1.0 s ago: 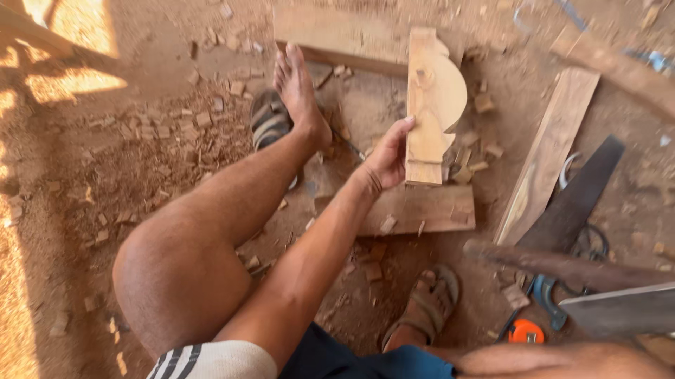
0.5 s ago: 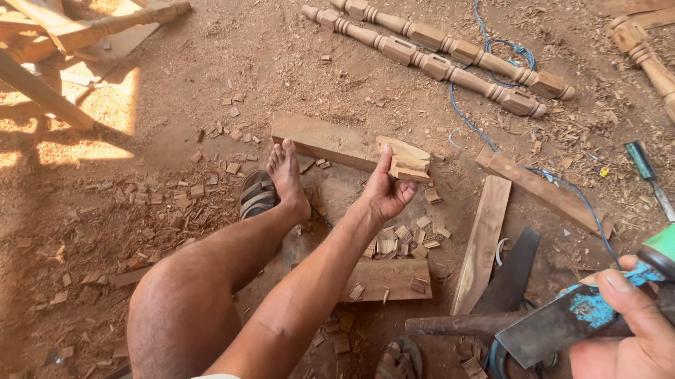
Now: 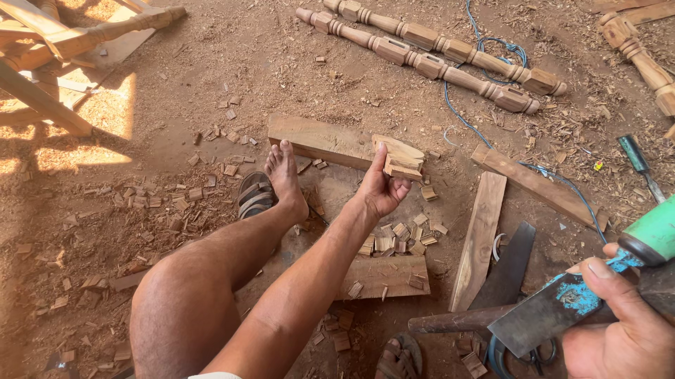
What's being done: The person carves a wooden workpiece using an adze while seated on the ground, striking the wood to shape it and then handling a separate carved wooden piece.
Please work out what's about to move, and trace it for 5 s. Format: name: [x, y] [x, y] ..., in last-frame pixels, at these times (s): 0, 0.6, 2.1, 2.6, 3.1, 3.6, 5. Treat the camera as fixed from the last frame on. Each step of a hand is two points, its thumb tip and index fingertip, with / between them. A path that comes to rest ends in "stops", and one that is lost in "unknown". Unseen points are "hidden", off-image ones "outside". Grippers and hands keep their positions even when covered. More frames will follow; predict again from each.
carved wooden piece with mortise holes: [401, 158] [406, 162] [416, 175] [416, 173] [384, 196] [368, 187] [425, 175]
green-handled chisel: [610, 272] [602, 286] [607, 259] [607, 255] [565, 271] [538, 287] [479, 190]
adze with dark wooden handle: [475, 320] [467, 332] [653, 295] [660, 292] [467, 305] [481, 295] [591, 234]
left hand: [380, 145]/[409, 156] [384, 143]/[409, 163] [408, 162]/[413, 170] [409, 160]/[413, 168] [366, 213]/[378, 218] [363, 208]/[371, 218] [511, 155]/[502, 140]
right hand: [594, 271]/[613, 260] [588, 275]/[605, 263] [577, 271]/[605, 253] [576, 268]/[608, 248] [564, 257]/[577, 242] [534, 269]/[546, 254] [550, 230]/[538, 227]

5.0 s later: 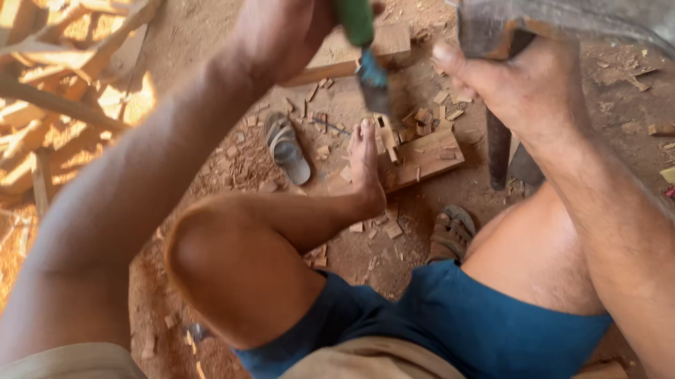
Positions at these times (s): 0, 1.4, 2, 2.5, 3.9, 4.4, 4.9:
green-handled chisel: [364, 47] [386, 126] hidden hidden [383, 132] [388, 116] [393, 100]
adze with dark wooden handle: [517, 32] [473, 82] [393, 123] [423, 113] [457, 89] [421, 130] [452, 91]
left hand: outside [395, 146]/[397, 135] [388, 154]/[399, 136] [401, 152]/[411, 125] [397, 151]/[406, 136] [395, 162]/[406, 143] [417, 123]/[420, 104]
right hand: [451, 53]/[465, 57] [414, 96]/[419, 78] [389, 118]/[394, 126] [409, 107]/[407, 105] [404, 98]/[406, 91] [399, 117]/[400, 125] [417, 108]/[421, 93]

